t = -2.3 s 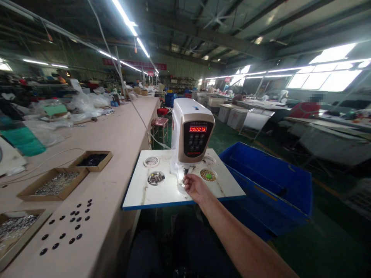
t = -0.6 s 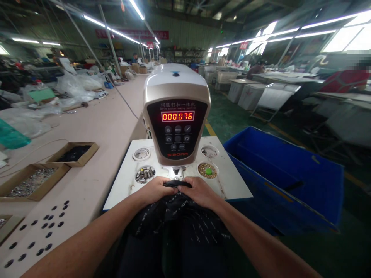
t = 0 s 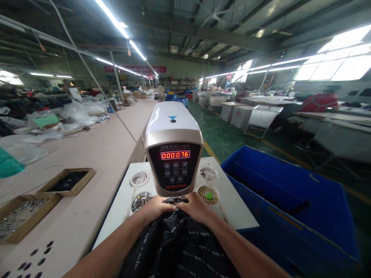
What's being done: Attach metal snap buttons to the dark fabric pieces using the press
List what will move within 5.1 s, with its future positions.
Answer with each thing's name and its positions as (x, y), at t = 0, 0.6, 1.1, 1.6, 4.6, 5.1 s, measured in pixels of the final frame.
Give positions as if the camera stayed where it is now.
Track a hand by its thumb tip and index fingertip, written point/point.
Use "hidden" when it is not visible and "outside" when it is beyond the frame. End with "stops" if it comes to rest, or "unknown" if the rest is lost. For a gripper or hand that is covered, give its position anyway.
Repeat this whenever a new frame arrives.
dark fabric piece with white lettering: (176, 243) (174, 253) (175, 251) (178, 255) hidden hidden
left hand: (176, 209)/(179, 205) (177, 209)/(177, 209) (175, 212)/(175, 208) (170, 212)/(167, 209) unknown

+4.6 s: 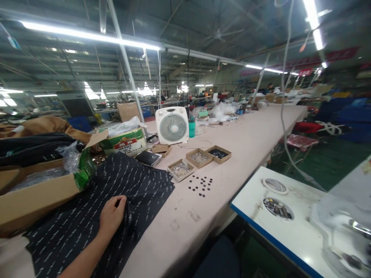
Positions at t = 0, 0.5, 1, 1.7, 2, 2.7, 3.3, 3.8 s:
dark fabric piece with white lettering: (101, 210) (113, 227) outside outside outside outside outside outside
left hand: (125, 196)/(127, 198) (151, 258)/(158, 248) outside (261, 258)/(266, 250) outside/(299, 257) outside outside outside

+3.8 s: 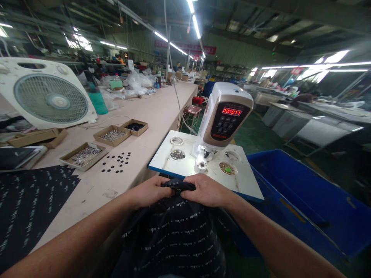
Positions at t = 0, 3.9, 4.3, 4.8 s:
dark fabric piece with white lettering: (174, 232) hidden (172, 261) (176, 263)
left hand: (174, 194)/(173, 197) (177, 231)/(178, 227) (169, 236)/(178, 234) (167, 244)/(176, 241)
right hand: (184, 195)/(185, 195) (148, 176)/(148, 179) (185, 219)/(183, 218) (183, 237)/(179, 237)

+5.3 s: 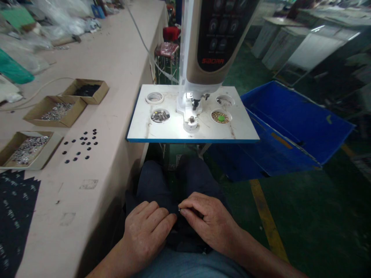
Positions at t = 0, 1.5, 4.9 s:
right hand: (182, 211)/(177, 212) (193, 217)/(179, 213) (161, 131)/(166, 138)

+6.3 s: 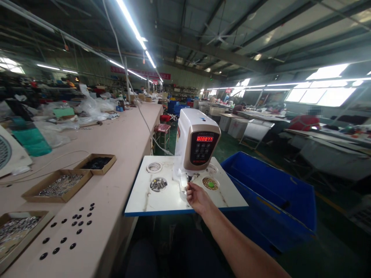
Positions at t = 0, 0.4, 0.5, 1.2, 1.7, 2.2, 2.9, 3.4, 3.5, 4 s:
dark fabric piece with white lettering: hidden hidden hidden outside (198, 254) (191, 215) (193, 219) (191, 219) (191, 219) (187, 219)
right hand: (188, 183)/(189, 184) (188, 182)/(190, 183) (188, 182)/(190, 183) (183, 235)/(175, 236) (192, 217)/(193, 226) (190, 187)/(191, 192) (189, 184)/(190, 189) (189, 184)/(186, 187) stops

